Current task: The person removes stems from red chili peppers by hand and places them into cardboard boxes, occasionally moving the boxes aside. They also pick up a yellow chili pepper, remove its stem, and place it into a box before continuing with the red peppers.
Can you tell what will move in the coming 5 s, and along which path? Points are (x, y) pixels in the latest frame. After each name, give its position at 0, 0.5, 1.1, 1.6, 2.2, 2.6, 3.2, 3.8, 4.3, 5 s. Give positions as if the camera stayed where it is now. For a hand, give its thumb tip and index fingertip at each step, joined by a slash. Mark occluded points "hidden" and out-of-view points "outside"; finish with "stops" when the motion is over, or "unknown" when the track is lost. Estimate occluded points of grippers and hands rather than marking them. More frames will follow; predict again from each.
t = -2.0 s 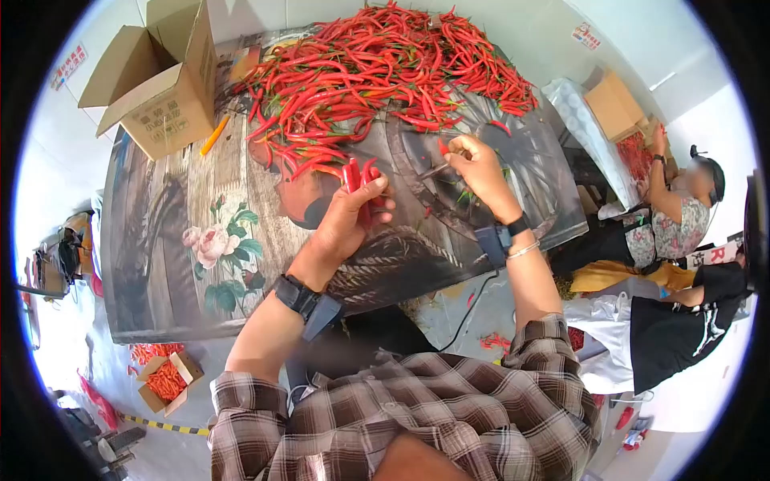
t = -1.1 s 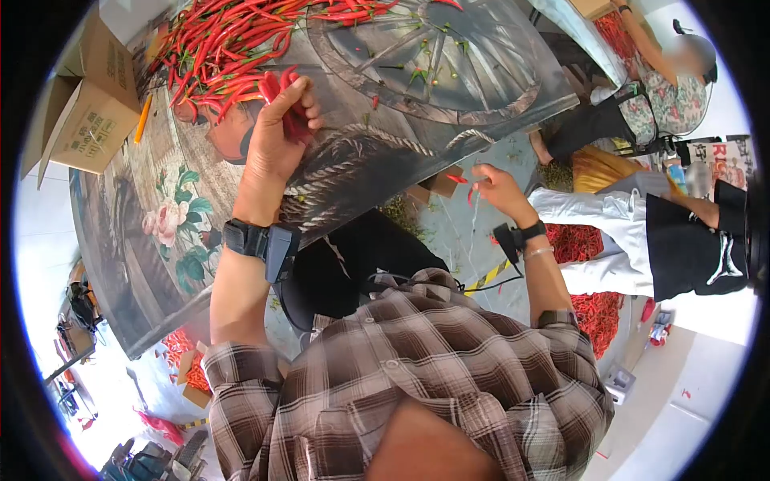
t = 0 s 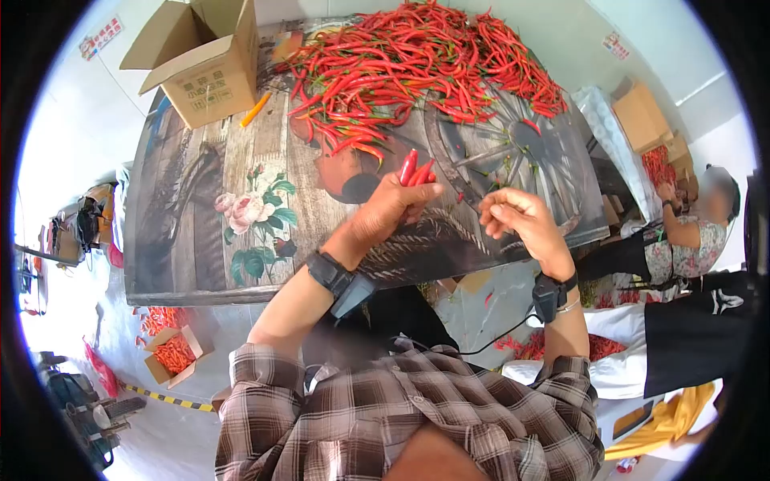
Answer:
handful of red chili peppers: (416, 176) (338, 187) (359, 159) (372, 145) (379, 151) (382, 151) (379, 149) (378, 148) (379, 152) (384, 155)
red chili pepper: (366, 149) (361, 147) (380, 156) (398, 149) (407, 149) (408, 155) hidden hidden hidden hidden
red chili pepper: hidden hidden hidden (461, 108) (453, 111) (444, 115) (393, 135) (392, 138) hidden hidden
red chili pepper: hidden hidden hidden hidden hidden hidden hidden hidden (447, 125) (413, 141)
left hand: (439, 187)/(431, 182) (365, 190)/(357, 188) (390, 159)/(384, 151) (385, 130)/(388, 140) (392, 136)/(401, 139) (399, 141)/(412, 146) (400, 140)/(399, 144) (397, 140)/(400, 144) (388, 135)/(400, 142) (400, 146)/(406, 141)
right hand: (494, 206)/(485, 209) (386, 159)/(396, 153) (400, 167)/(399, 155) (462, 156)/(459, 156) (459, 125)/(465, 119) (444, 112)/(441, 122) (425, 155)/(408, 129) (449, 143)/(441, 136) (456, 138)/(465, 136) (429, 154)/(432, 160)

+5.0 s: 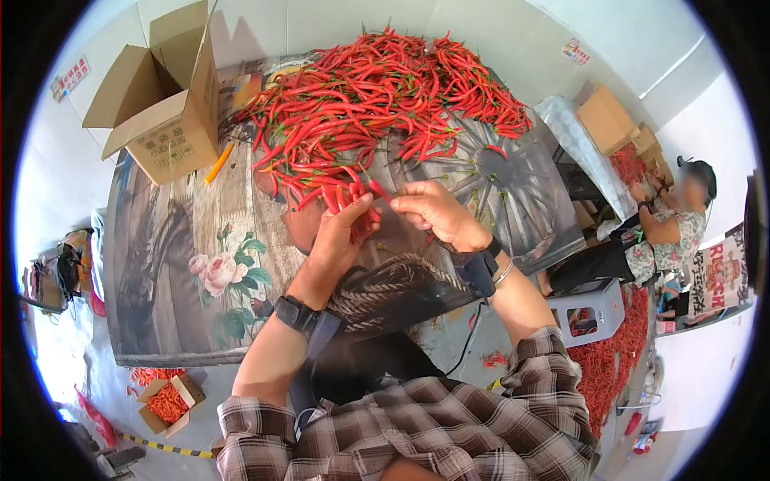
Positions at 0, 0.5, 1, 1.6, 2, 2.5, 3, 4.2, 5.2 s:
handful of red chili peppers: (350, 207) (359, 206) (364, 207) (358, 206) (364, 211) (280, 191) hidden hidden hidden
left hand: (365, 197)/(371, 189) (382, 205)/(377, 206) (386, 209)/(382, 215) (373, 202)/(378, 197) (384, 219)/(385, 211) (308, 207)/(298, 189) (152, 86)/(124, 70) (146, 406)/(164, 400) (329, 183)/(344, 205)
right hand: (395, 202)/(398, 207) (385, 195)/(387, 198) (393, 192)/(399, 189) (429, 217)/(431, 194) (376, 237)/(374, 201) (404, 240)/(395, 222) (421, 261)/(412, 254) (416, 270)/(410, 266) (424, 247)/(419, 230)

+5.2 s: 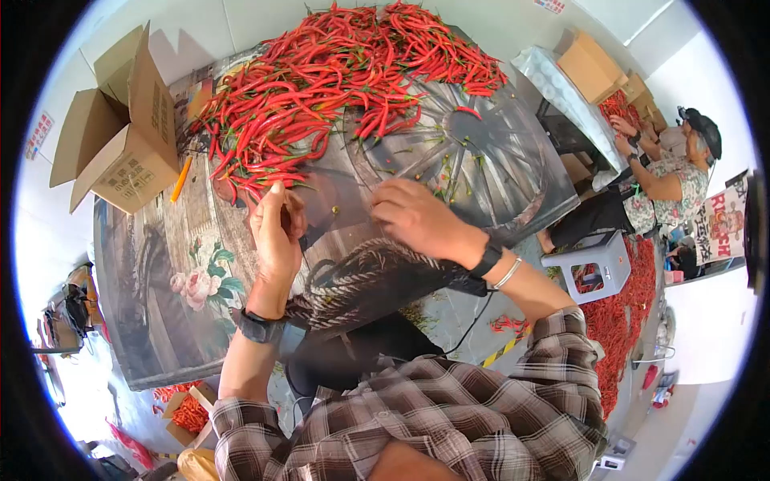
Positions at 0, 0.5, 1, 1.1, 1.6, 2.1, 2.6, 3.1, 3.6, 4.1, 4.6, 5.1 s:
green chili stems: (446, 180) (457, 166) (471, 170) stops
left hand: (272, 184)/(291, 204) (284, 192)/(297, 208) (279, 183)/(299, 205) (276, 182)/(294, 202) (273, 178)/(281, 201) (272, 181)/(281, 207) (281, 189)/(288, 212) (283, 190)/(288, 209) (291, 184)/(296, 199) (296, 187)/(303, 196) (298, 194)/(302, 211) (301, 198)/(307, 209)
right hand: (390, 231)/(380, 215) (456, 175)/(457, 162) (442, 249)/(458, 258) (441, 250)/(456, 260) (444, 250)/(459, 260) (466, 233)/(469, 239) (515, 63)/(526, 60) (505, 54)/(520, 54) (607, 64)/(600, 60) (581, 76)/(575, 82) (501, 64)/(514, 62) (441, 73)/(451, 62)

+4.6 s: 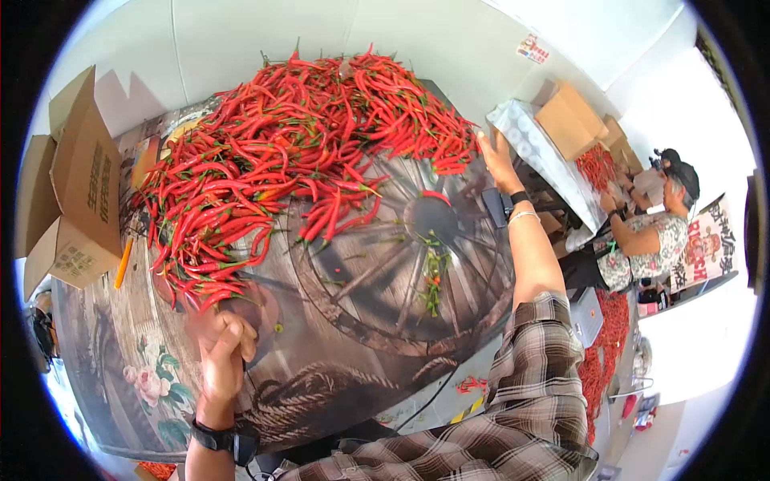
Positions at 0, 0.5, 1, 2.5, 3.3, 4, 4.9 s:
large pile of red chili peppers: (295, 144) (290, 153) (284, 153) (273, 161) stops
handful of red chili peppers: hidden hidden hidden hidden (294, 336) (257, 350) (283, 345)
red chili pepper: hidden hidden hidden (387, 229) (387, 229) (385, 223) (286, 340)
left hand: (233, 323)/(240, 338) (238, 325)/(245, 335) (241, 320)/(251, 331) (239, 322)/(249, 334) (293, 330)/(305, 324) (255, 325)/(269, 331) (300, 354)/(311, 351)
right hand: (478, 134)/(493, 128) (408, 149)/(421, 132) (304, 208)/(327, 165) (352, 288)/(363, 275) (324, 369)/(306, 340) (382, 221)/(389, 213) (322, 321)/(314, 322)

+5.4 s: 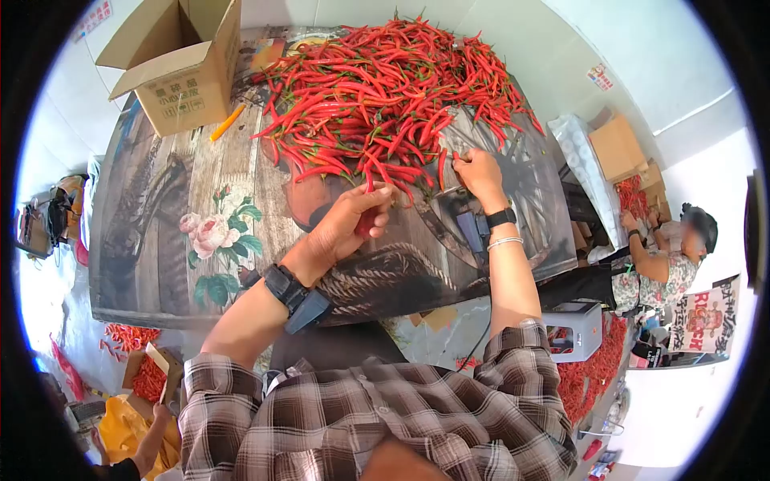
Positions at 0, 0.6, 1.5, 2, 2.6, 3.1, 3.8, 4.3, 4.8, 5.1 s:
handful of red chili peppers: (367, 214) (384, 198) (370, 212) (373, 214) (368, 211) (379, 217) (372, 217) (368, 213) stops
red chili pepper: (456, 160) (388, 190) hidden hidden hidden hidden hidden hidden hidden hidden
red chili pepper: (442, 167) (442, 167) (449, 159) (380, 225) (374, 223) (377, 240) hidden hidden hidden hidden
red chili pepper: hidden hidden hidden hidden hidden hidden hidden hidden (438, 172) (420, 176)
left hand: (387, 192)/(397, 192) (401, 203)/(403, 212) (391, 194)/(398, 194) (386, 186)/(390, 200) (382, 183)/(386, 194) (403, 205)/(406, 209) (392, 192)/(398, 202) (385, 190)/(385, 195) stops
right hand: (454, 160)/(465, 164) (414, 191)/(410, 198) (453, 169)/(463, 177) (442, 164)/(440, 157) (448, 171)/(453, 169) (415, 193)/(408, 193) (486, 198)/(490, 174) (473, 184)/(471, 176) (460, 174)/(462, 171) (416, 183)/(416, 166)

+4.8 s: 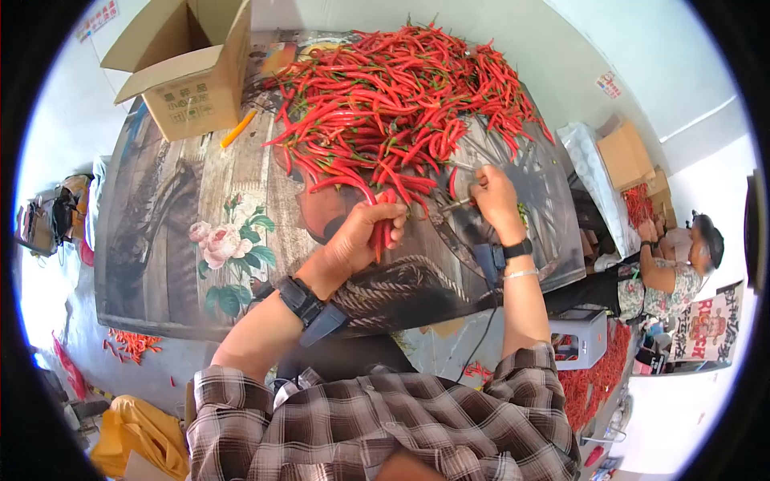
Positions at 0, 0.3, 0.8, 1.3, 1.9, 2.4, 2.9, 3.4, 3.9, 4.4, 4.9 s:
handful of red chili peppers: (381, 222) (384, 222) (381, 216) (385, 215) (388, 216) (388, 213) (381, 212) (381, 216) (408, 230) (393, 229) (394, 231)
red chili pepper: (452, 183) (436, 188) (434, 175) (409, 192) (405, 212) (406, 211) (393, 207) hidden hidden hidden hidden
curved red chili pepper: hidden hidden hidden (460, 191) (460, 191) (460, 191) (460, 191) (473, 193) (422, 218) (412, 205) hidden
left hand: (401, 206)/(398, 209) (402, 202)/(401, 205) (398, 199)/(399, 200) (406, 199)/(405, 198) (398, 190)/(402, 198) (398, 189)/(400, 193) (380, 185)/(394, 192) (398, 201)/(403, 199) (426, 239)/(422, 239) (413, 216)/(418, 214) (414, 208)/(419, 215)
right hand: (474, 185)/(476, 183) (431, 195)/(431, 178) (440, 192)/(448, 175) (418, 211)/(415, 206) (413, 232)/(420, 241) (404, 235)/(402, 241) (488, 199)/(485, 188) (472, 193)/(466, 180) (431, 213)/(437, 224) (500, 201)/(507, 189) (476, 227)/(479, 205)

